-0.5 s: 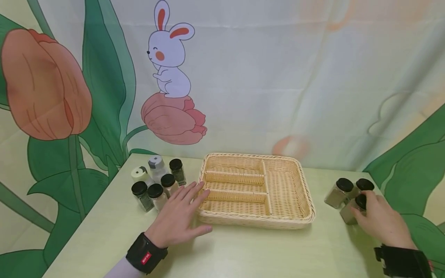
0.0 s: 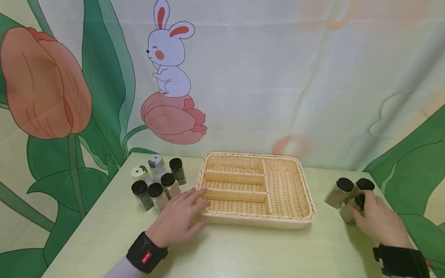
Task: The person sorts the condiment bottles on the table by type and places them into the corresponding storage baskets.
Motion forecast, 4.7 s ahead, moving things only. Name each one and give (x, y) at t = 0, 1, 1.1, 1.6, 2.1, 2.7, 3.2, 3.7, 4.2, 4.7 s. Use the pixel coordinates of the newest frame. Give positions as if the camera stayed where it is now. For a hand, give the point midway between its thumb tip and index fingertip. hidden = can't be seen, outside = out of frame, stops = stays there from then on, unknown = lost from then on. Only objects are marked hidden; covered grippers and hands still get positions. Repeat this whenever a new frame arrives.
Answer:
wicker divided basket: (256, 190) (251, 199) stops
black-capped jar of brown spice: (353, 210) (353, 210) (353, 210) (353, 210) (352, 208) (349, 207) (343, 203) (332, 191) (307, 194) (277, 199)
left hand: (209, 209) (194, 223) (194, 224) (198, 222) (208, 211) (210, 209) (211, 210) (212, 210) (218, 202) (241, 197)
right hand: (353, 197) (353, 197) (352, 196) (351, 196) (351, 196) (348, 196) (341, 193) (331, 183) (306, 186) (278, 190)

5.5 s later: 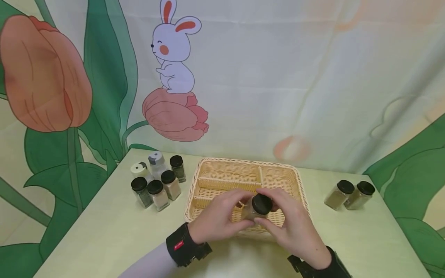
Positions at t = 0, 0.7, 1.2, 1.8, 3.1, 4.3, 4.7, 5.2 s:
black-capped jar of brown spice: (256, 208) (253, 207) (251, 208) (251, 208) (233, 191) (214, 165) (212, 166) (211, 167)
left hand: (255, 208) (254, 206) (253, 206) (254, 205) (235, 185) (217, 158) (215, 162) (215, 163)
right hand: (254, 203) (253, 201) (251, 202) (251, 202) (275, 209) (281, 209) (279, 211) unknown

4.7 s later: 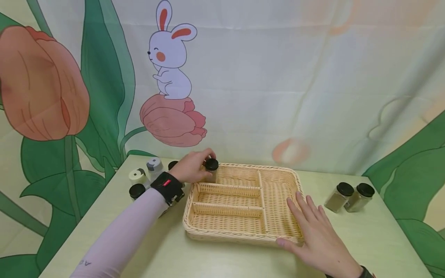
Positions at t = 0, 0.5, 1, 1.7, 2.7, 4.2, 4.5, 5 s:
left hand: (214, 166) (213, 167) (214, 169) (214, 169) (222, 197) (229, 239) (230, 238) (230, 235)

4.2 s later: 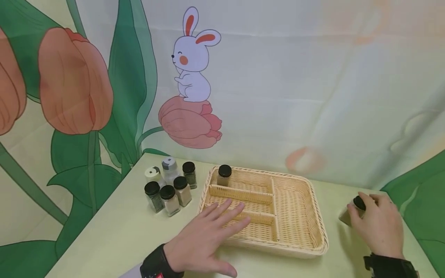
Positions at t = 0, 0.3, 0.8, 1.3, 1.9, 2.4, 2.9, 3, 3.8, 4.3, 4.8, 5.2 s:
black-capped jar of tan spice: (352, 211) (352, 211) (351, 211) (352, 212) (351, 212) (351, 212) (352, 210) (353, 208) (334, 205) (292, 219) (264, 236) (254, 242)
right hand: (349, 198) (351, 200) (354, 204) (353, 203) (353, 203) (355, 202) (357, 197) (357, 196) (340, 192) (296, 207) (267, 224) (255, 233)

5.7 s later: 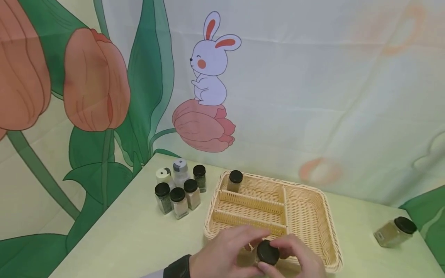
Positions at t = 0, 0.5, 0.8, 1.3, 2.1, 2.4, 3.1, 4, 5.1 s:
black-capped jar of tan spice: (264, 257) (262, 261) (262, 262) (262, 263) (261, 262) (261, 262) (255, 246) (257, 186) (257, 181)
left hand: (268, 248) (268, 254) (266, 257) (267, 259) (264, 258) (262, 257) (257, 238) (259, 180) (262, 176)
right hand: (262, 250) (259, 259) (260, 261) (260, 258) (262, 255) (270, 256) (292, 243) stops

